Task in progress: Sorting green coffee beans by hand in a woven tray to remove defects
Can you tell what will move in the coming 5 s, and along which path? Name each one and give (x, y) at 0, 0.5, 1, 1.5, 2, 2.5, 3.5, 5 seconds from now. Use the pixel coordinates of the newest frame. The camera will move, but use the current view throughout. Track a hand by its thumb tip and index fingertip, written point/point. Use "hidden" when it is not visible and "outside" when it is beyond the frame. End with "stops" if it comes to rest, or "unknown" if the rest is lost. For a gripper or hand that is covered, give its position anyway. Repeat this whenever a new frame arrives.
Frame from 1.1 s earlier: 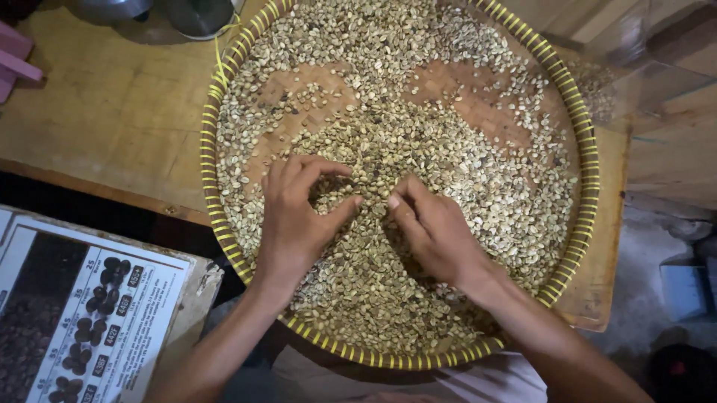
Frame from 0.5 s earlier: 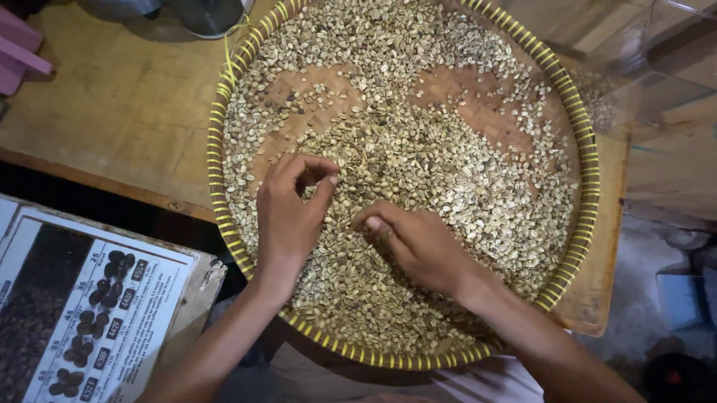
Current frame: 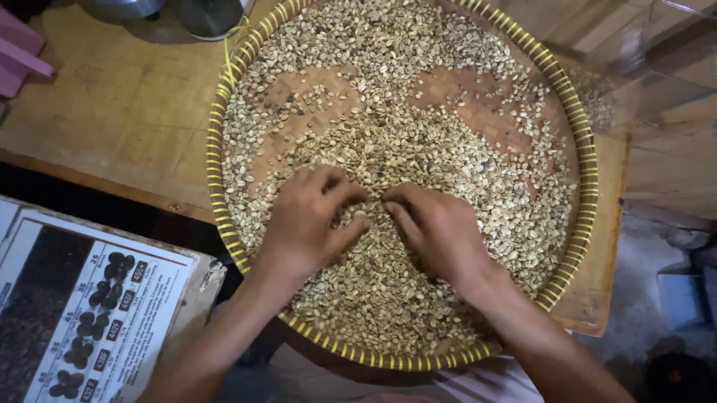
small bunch of dark defective coffee beans: hidden (413, 219) (421, 229) (435, 217) (446, 221) hidden hidden (429, 234)
left hand: (364, 220)/(362, 197) (379, 235)/(368, 221) (380, 227)/(374, 219) (372, 221)/(370, 217) (393, 261)/(397, 253) (370, 218)/(377, 207) (347, 203)/(360, 202) (364, 214)/(367, 211)
right hand: (388, 211)/(384, 202) (392, 230)/(383, 218) (397, 243)/(388, 233) (411, 225)/(401, 212) (420, 229)/(412, 219) (413, 245)/(397, 241) (400, 261)/(374, 251) (411, 239)/(396, 228)

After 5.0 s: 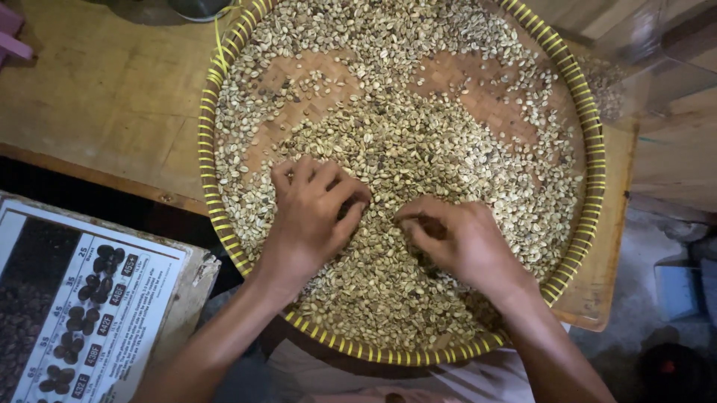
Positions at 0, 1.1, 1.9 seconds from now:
left hand: (362, 207)/(365, 204) (354, 198)/(359, 186) (350, 194)/(356, 190)
right hand: (411, 233)/(395, 222) (408, 221)/(407, 215) (368, 244)/(359, 236)

